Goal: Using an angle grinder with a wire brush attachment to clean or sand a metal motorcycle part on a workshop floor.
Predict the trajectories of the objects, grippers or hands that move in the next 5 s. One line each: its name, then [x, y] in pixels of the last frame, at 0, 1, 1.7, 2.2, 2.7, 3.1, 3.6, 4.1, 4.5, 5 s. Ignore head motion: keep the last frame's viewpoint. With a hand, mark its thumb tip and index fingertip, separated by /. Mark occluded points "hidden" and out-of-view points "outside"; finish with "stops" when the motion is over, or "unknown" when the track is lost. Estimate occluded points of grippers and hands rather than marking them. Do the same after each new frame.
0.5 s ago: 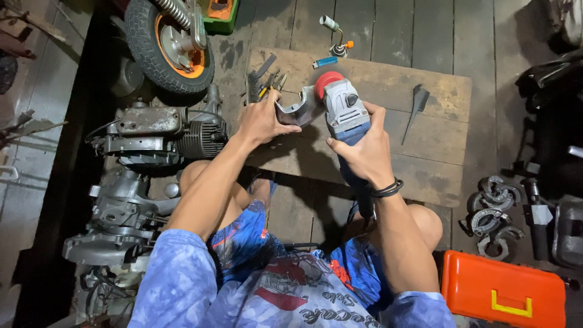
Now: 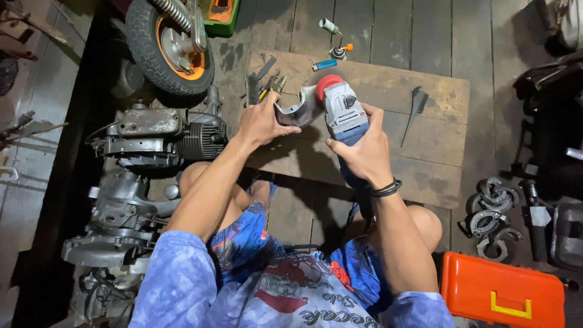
curved metal motorcycle part: [295, 110] [295, 114] [294, 112] [287, 110] stops
left hand: [296, 132]/[277, 102] [297, 134]/[279, 103] [296, 132]/[278, 102] [292, 130]/[271, 98] stops

